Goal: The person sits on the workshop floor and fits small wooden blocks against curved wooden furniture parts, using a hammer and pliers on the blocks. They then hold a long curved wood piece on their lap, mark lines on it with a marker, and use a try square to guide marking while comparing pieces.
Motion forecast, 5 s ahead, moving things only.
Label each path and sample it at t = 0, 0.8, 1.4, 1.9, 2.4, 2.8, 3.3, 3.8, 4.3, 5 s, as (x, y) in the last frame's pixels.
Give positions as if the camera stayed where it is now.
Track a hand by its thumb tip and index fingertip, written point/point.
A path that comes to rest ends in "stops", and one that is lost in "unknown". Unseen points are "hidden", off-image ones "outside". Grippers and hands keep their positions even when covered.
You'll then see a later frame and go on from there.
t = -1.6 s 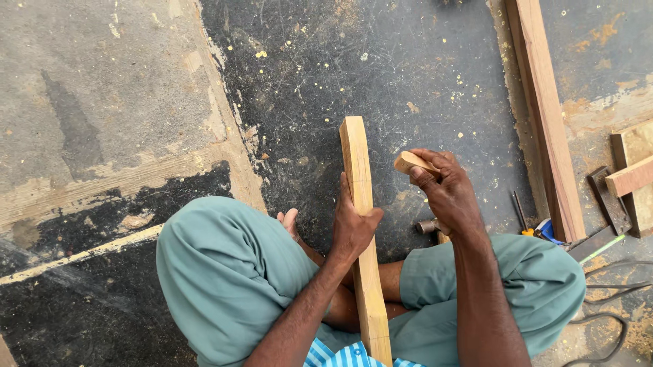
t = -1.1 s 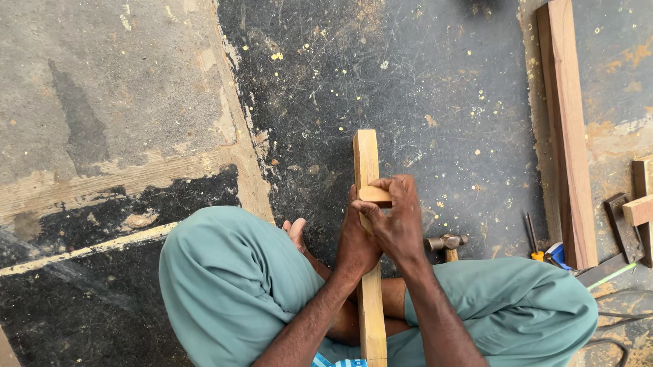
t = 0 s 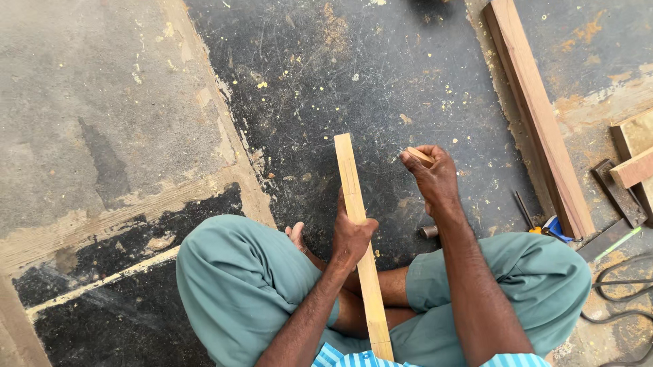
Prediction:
curved light wooden furniture leg: (364, 255) (353, 153) (325, 158) (339, 164) (339, 164) (339, 164) (339, 164) (331, 154) (303, 150) (301, 153)
small L-shaped wooden block: (419, 157) (457, 176) stops
metal try square: (622, 224) (622, 224) (622, 224) (622, 224) (580, 234) (631, 235) (620, 211) (510, 145) (365, 168) (370, 169)
green marker pen: (617, 245) (617, 245) (617, 245) (617, 245) (592, 233) (610, 224) (635, 211) (552, 144) (384, 160) (428, 163)
left hand: (373, 222)/(350, 189) (383, 162)/(411, 125) (354, 168)/(361, 134) (329, 185)/(333, 150) (367, 214)/(368, 182) (367, 220)/(367, 194) (357, 206)/(357, 183) (365, 169)/(363, 130) (343, 173)/(347, 118) (343, 158)/(363, 125)
right hand: (400, 159)/(408, 157) (531, 194)/(535, 182) outside/(590, 361) (545, 336)/(532, 320) (586, 211)/(597, 220) (645, 227)/(640, 234) (623, 213)/(627, 216) (516, 137)/(503, 149) (365, 152)/(359, 166) (436, 150)/(417, 158)

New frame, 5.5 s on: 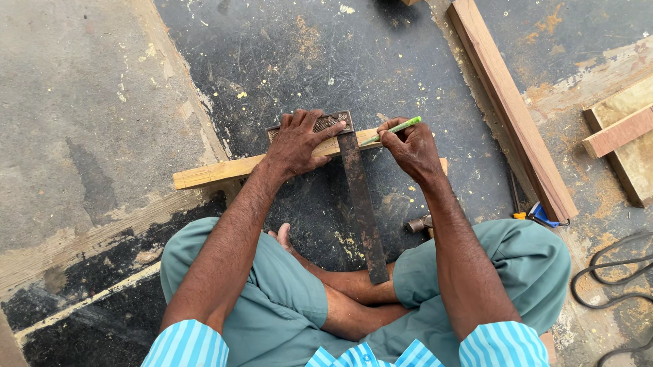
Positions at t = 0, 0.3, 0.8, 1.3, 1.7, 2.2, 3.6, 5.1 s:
curved light wooden furniture leg: (285, 161) (284, 162) (285, 162) (283, 164) (283, 163) (286, 158) (296, 176) (367, 246)
small L-shaped wooden block: (443, 165) (443, 165) (443, 165) (443, 165) (443, 165) (443, 165) (443, 165) (385, 146)
metal try square: (353, 169) (353, 170) (354, 171) (354, 172) (355, 171) (349, 161) (459, 111) (459, 111)
green marker pen: (391, 131) (390, 131) (380, 127) (370, 123) (378, 140) (374, 185) (365, 259) hidden
left hand: (326, 162)/(343, 128) (327, 162)/(343, 128) (327, 163)/(345, 129) (325, 163)/(343, 130) (327, 162)/(344, 130) (319, 136)/(322, 102) (278, 153)/(286, 145) (358, 218)/(339, 205)
right hand: (382, 134)/(380, 135) (382, 135)/(379, 136) (373, 133)/(372, 135) (362, 132)/(362, 133) (365, 142)/(365, 134) (361, 185)/(358, 189) (367, 251)/(369, 230) (387, 149)/(384, 137)

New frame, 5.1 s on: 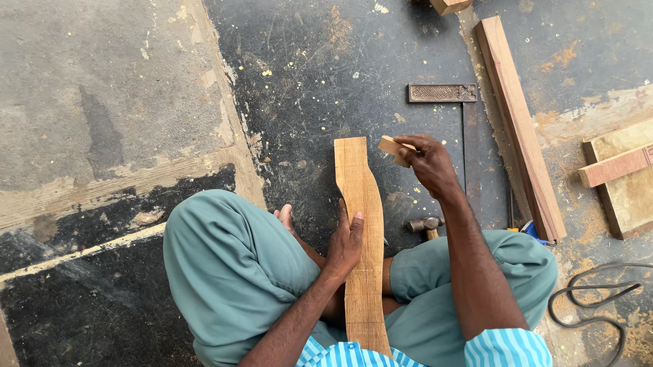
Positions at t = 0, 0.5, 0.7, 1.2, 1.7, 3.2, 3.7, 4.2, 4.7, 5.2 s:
small L-shaped wooden block: (396, 149) (370, 147) (369, 147) (360, 149) (358, 139) (358, 137) (409, 113) (369, 145) (359, 157) (389, 127)
left hand: (359, 215)/(341, 200) (366, 214)/(343, 196) (366, 212)/(343, 194) (377, 220)/(339, 197) (380, 219)/(341, 199) (381, 222)/(342, 200) (376, 216)/(339, 196) (375, 219)/(337, 199) (379, 227)/(340, 202) (377, 218)/(339, 197)
right hand: (397, 152)/(396, 141) (373, 145)/(371, 138) (369, 151)/(368, 139) (345, 158)/(360, 144) (348, 154)/(363, 142) (347, 155)/(363, 141) (386, 119)/(400, 116) (358, 157)/(373, 148) (346, 164)/(362, 149) (368, 134)/(381, 131)

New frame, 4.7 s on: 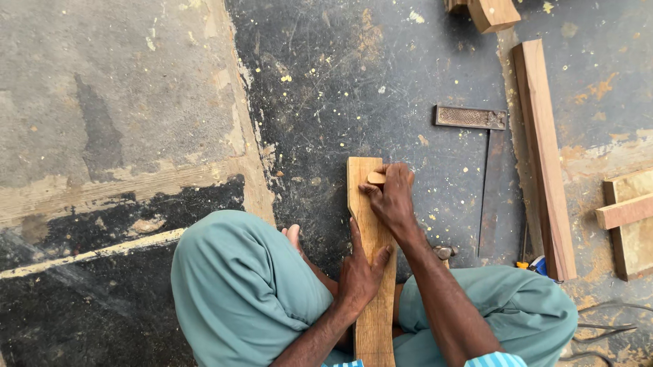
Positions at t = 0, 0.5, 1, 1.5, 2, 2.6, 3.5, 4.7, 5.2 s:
small L-shaped wooden block: (377, 178) (413, 151) (433, 175) stops
green marker pen: hidden hidden (401, 239) (412, 171) (404, 176) (406, 154) (410, 158) (397, 136) (397, 176)
right hand: (360, 179)/(378, 165) (387, 152)/(400, 148) (406, 259)/(411, 257) (398, 175)/(396, 168) (392, 179)/(391, 171) (396, 170)/(397, 173) (395, 165)/(394, 163) (389, 151)/(392, 154) (385, 174)/(387, 171)

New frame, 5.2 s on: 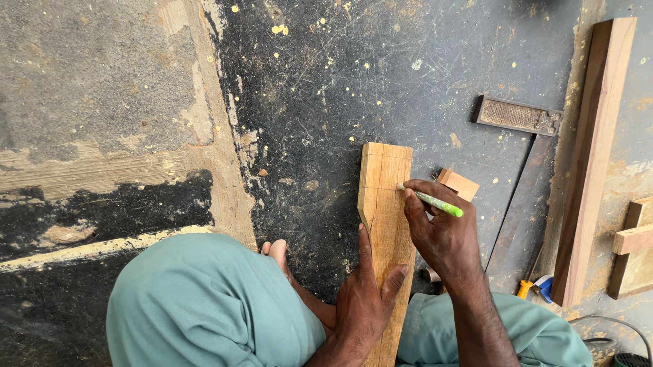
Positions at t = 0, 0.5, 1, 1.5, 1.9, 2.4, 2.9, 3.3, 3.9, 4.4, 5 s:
curved light wooden furniture leg: (386, 285) (388, 297) (373, 261) (379, 214) (376, 207) (392, 218) (373, 155) (371, 148) stops
small L-shaped wooden block: (458, 186) (458, 186) (458, 186) (458, 186) (458, 181) (420, 288) (395, 246) (393, 266) stops
green marker pen: (432, 201) (492, 235) (402, 289) (422, 215) (441, 229) stops
long straight reddish wooden beam: (593, 161) (593, 161) (593, 161) (593, 161) (593, 161) (593, 161) (593, 161) (566, 163) (444, 132) (230, 226) (258, 183)
left hand: (404, 269)/(358, 230) (401, 261)/(354, 220) (372, 207)/(335, 171) (351, 241)/(343, 220) (342, 231)/(341, 212) (342, 222)/(336, 185) (334, 182)/(320, 162) (316, 187)/(299, 166) (571, 254)/(504, 125) (394, 288)/(385, 274) (408, 273)/(402, 254)
right hand: (408, 185)/(409, 179) (455, 224)/(442, 219) (370, 272)/(377, 240) (408, 203)/(407, 190) (440, 173)/(463, 154) (411, 244)/(404, 227) (392, 217)/(392, 208) (541, 219)/(587, 217) (428, 257)/(446, 204) (336, 220)/(344, 204) (334, 214)/(337, 202)

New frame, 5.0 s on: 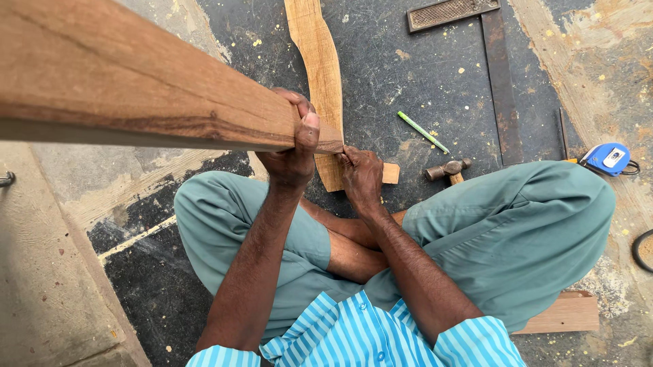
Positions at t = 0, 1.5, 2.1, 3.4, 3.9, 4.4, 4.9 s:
small L-shaped wooden block: (388, 173) (388, 173) (385, 169) (351, 247) (338, 241) (285, 233) (279, 234)
long straight reddish wooden beam: (235, 114) (255, 91) (262, 98) (286, 131) (255, 123) (254, 115) (256, 109)
left hand: (313, 121)/(296, 105) (330, 110)/(315, 100) (336, 110)/(322, 103) (308, 155)/(321, 151) (287, 169)/(319, 160) (294, 162)/(329, 157) (300, 153)/(335, 152)
right hand: (339, 156)/(341, 148) (385, 147)/(383, 140) (392, 157)/(398, 143) (364, 218)/(340, 213) (352, 211)/(342, 204) (303, 248)/(311, 217) (300, 242)/(316, 212)

